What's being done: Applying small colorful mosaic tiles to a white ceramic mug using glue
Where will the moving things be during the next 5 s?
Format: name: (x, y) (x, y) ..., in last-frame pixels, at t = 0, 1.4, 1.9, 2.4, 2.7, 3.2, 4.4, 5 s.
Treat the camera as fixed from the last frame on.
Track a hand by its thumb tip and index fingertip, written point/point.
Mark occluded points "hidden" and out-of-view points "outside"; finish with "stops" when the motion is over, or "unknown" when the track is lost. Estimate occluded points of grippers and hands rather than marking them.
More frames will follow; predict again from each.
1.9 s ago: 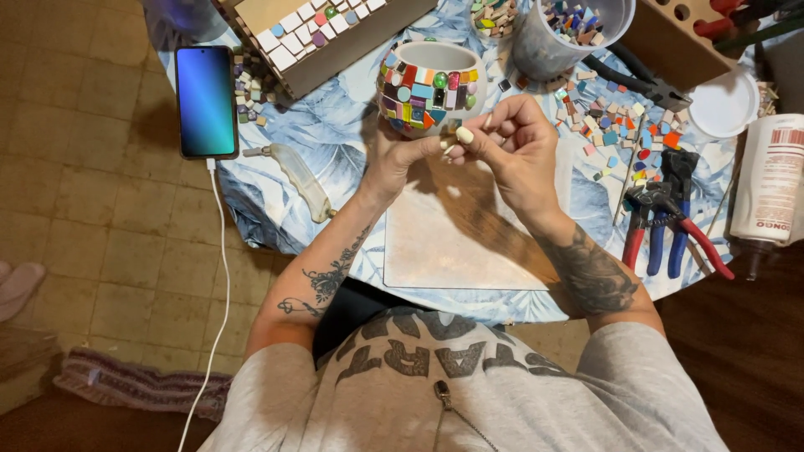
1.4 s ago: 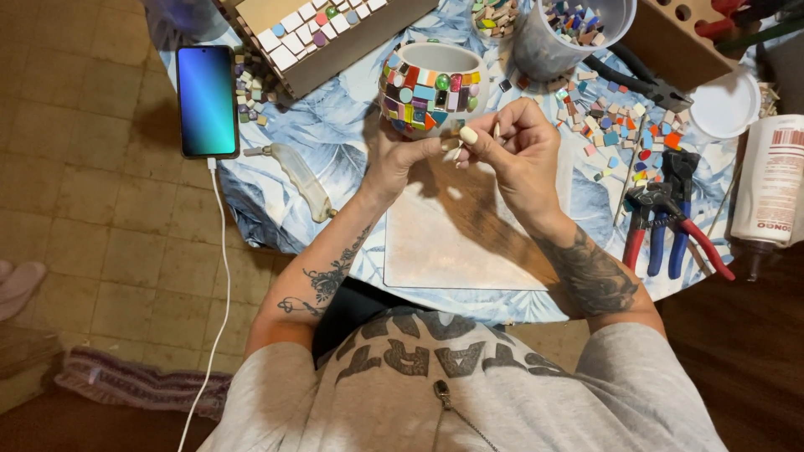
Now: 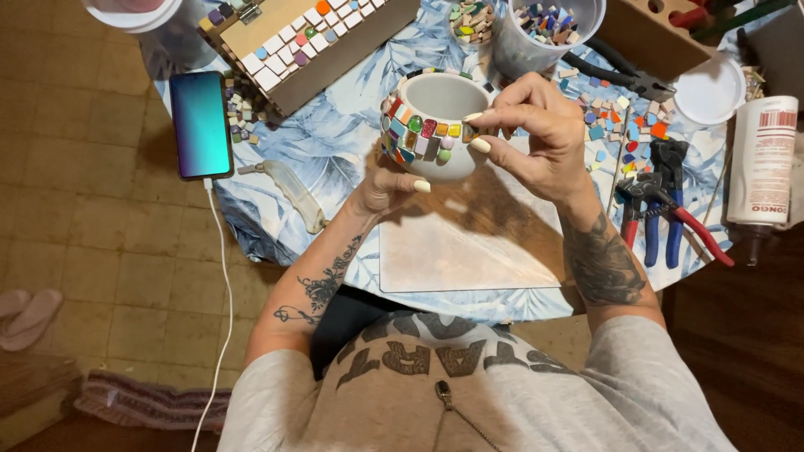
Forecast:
white ceramic pot with mosaic tiles: (437, 123) (439, 128) (441, 130) (443, 131) (445, 130) (443, 136) (413, 100) (421, 91)
left hand: (427, 183)/(435, 114) (429, 194)/(437, 124) (429, 197)/(441, 130) (432, 197)/(442, 125) (423, 193)/(437, 131) (425, 192)/(442, 141) (424, 153)/(417, 106) (430, 144)/(393, 99)
right hand: (476, 139)/(475, 113) (473, 147)/(483, 124) (469, 158)/(482, 126) (472, 152)/(477, 128) (549, 102)/(555, 90) (483, 197)/(472, 133) (442, 145)/(445, 109) (449, 135)/(443, 103)

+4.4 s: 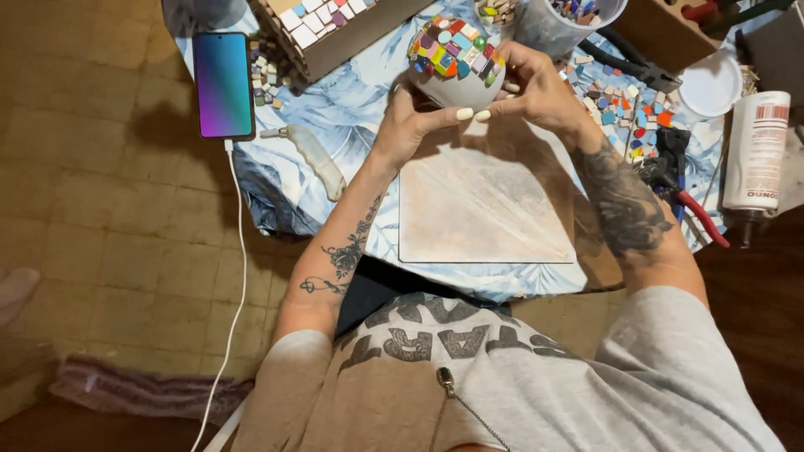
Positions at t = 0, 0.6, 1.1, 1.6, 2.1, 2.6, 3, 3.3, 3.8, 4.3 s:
white ceramic pot with mosaic tiles: (456, 65) (460, 60) (507, 52) (493, 68) (449, 97) (451, 108) (370, 103) (350, 124) (368, 115) (364, 114)
left hand: (468, 116)/(458, 73) (468, 111)/(428, 69) (458, 119)/(444, 93) (451, 158)/(430, 115) (451, 132)/(455, 111) (459, 155)/(459, 112) (375, 157)/(338, 100) (355, 162)/(327, 121) (372, 149)/(341, 109) (380, 143)/(330, 110)
right hand: (479, 113)/(485, 77) (485, 104)/(482, 73) (543, 98)/(536, 63) (520, 118)/(523, 69) (459, 157)/(479, 124) (458, 173)/(486, 143) (541, 208)/(573, 173) (571, 230)/(598, 202) (577, 165)/(572, 152) (589, 152)/(592, 137)

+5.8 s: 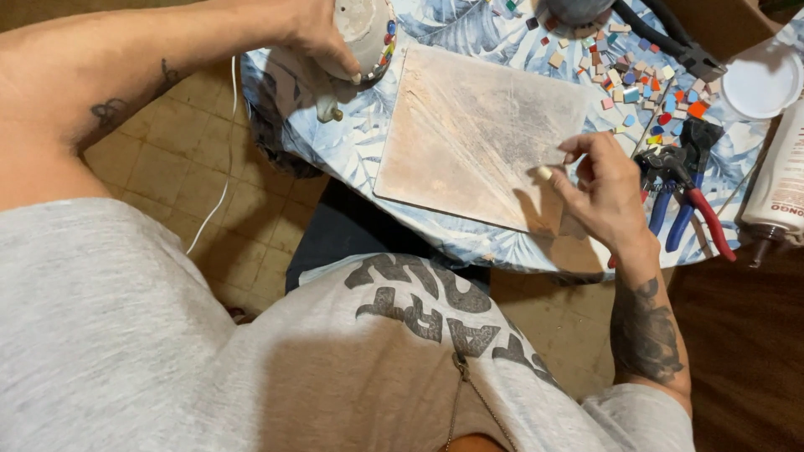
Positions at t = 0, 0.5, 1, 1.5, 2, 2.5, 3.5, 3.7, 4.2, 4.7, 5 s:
small dark square mosaic tile: hidden hidden hidden (488, 133) (503, 119) (519, 103) (519, 121) (513, 132) (508, 134) (501, 200) (486, 194)
left hand: (357, 77)/(343, 33) (357, 74)/(337, 66) (456, 161)/(453, 100) (470, 139)/(464, 141) (500, 120)/(499, 144) (500, 133)/(514, 115) (510, 125)/(518, 121) (507, 127)/(516, 128) (497, 134)/(516, 127) (481, 156)/(508, 198) (462, 147)/(493, 192)
right hand: (551, 170)/(566, 153) (515, 200)/(514, 190) (516, 144)/(520, 105) (494, 140)/(520, 104) (512, 115)/(529, 88) (523, 94)/(537, 64) (531, 106)/(531, 83) (543, 109)/(533, 87) (573, 137)/(567, 119) (548, 201)/(547, 186) (533, 196)/(529, 186)

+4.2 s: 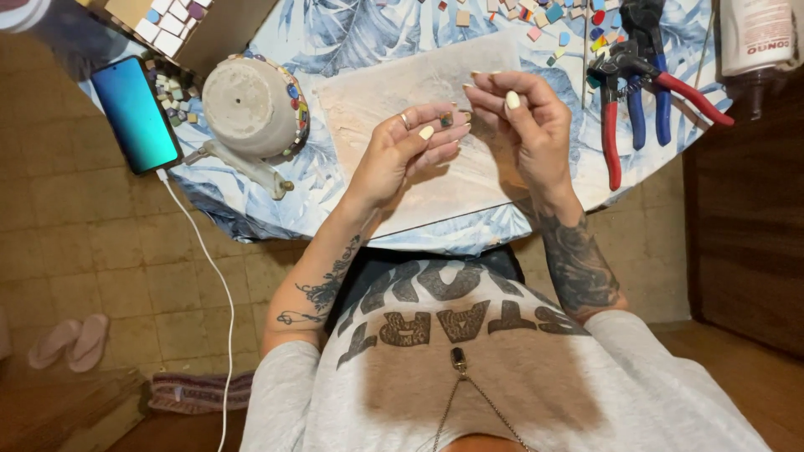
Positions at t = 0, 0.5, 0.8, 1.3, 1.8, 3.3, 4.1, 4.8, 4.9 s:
small dark square mosaic tile: (446, 122) (472, 188) (455, 188) (456, 189) (477, 146) (500, 122) (571, 154) (573, 182) (573, 182)
left hand: (436, 129)/(451, 110) (431, 159)/(478, 179) (409, 159)/(462, 179) (410, 161)/(461, 178) (410, 180)/(431, 157) (402, 196)/(417, 174) (433, 189)/(446, 172) (454, 177)/(458, 159) (460, 176)/(464, 159)
right hand: (509, 98)/(495, 81) (517, 164)/(510, 148) (501, 169)/(492, 158) (468, 179)/(472, 171) (482, 149)/(484, 139) (508, 121)/(520, 117) (576, 158)/(573, 149) (602, 198)/(605, 188) (582, 196)/(590, 186)

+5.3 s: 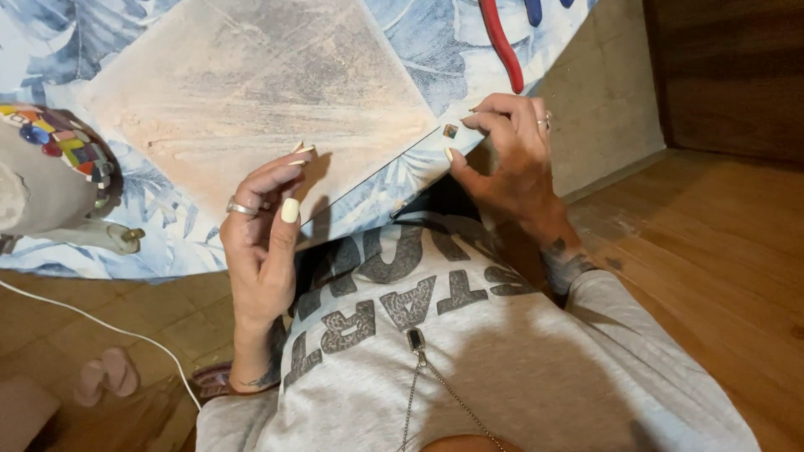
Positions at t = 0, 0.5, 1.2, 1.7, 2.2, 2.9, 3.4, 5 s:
small dark square mosaic tile: (450, 131) (447, 135) (337, 257) (295, 261) (264, 247) (287, 239) (293, 237) (306, 257)
white glue bottle with brown nozzle: hidden hidden hidden outside (535, 12) (372, 281) (375, 276) outside
left hand: (291, 205)/(295, 169) (288, 207)/(291, 169) (349, 253)/(347, 230) (302, 273)/(284, 254) (271, 260)/(258, 264) (295, 254)/(281, 243) (301, 252)/(283, 240) (317, 266)/(294, 259)
right hand: (449, 141)/(469, 126) (439, 137)/(455, 132) (342, 304)/(338, 283) outside outside (410, 267)/(420, 146) (415, 246)/(437, 158) outside

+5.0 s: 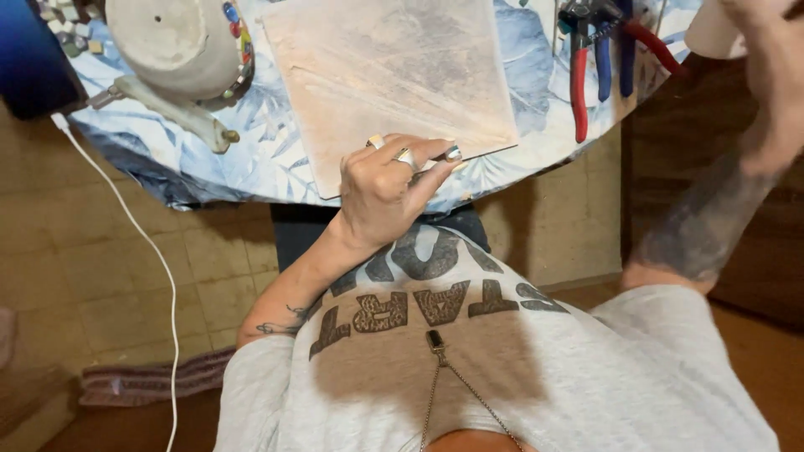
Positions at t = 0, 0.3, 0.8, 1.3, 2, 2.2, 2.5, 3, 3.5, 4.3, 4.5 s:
small dark square mosaic tile: (452, 153) (437, 131) (420, 112) (436, 128) outside outside outside (371, 22) (393, 43) (361, 55) (371, 58)
white glue bottle with brown nozzle: (719, 28) (707, 11) outside stops
left hand: (460, 163)/(444, 150) (428, 140)/(451, 138) (419, 113)/(452, 116) (425, 147)/(446, 133) (200, 85)/(87, 15) (219, 59)/(99, 5) (210, 93)/(139, 21) (228, 47)/(170, 52) (218, 65)/(139, 45) (216, 81)/(122, 25) (227, 90)/(127, 10)
right hand: outside outside (411, 135)/(417, 116) (429, 136)/(437, 120) outside outside outside (384, 23)/(366, 16) (409, 41)/(393, 44) (378, 56)/(366, 55) (386, 57)/(370, 58)

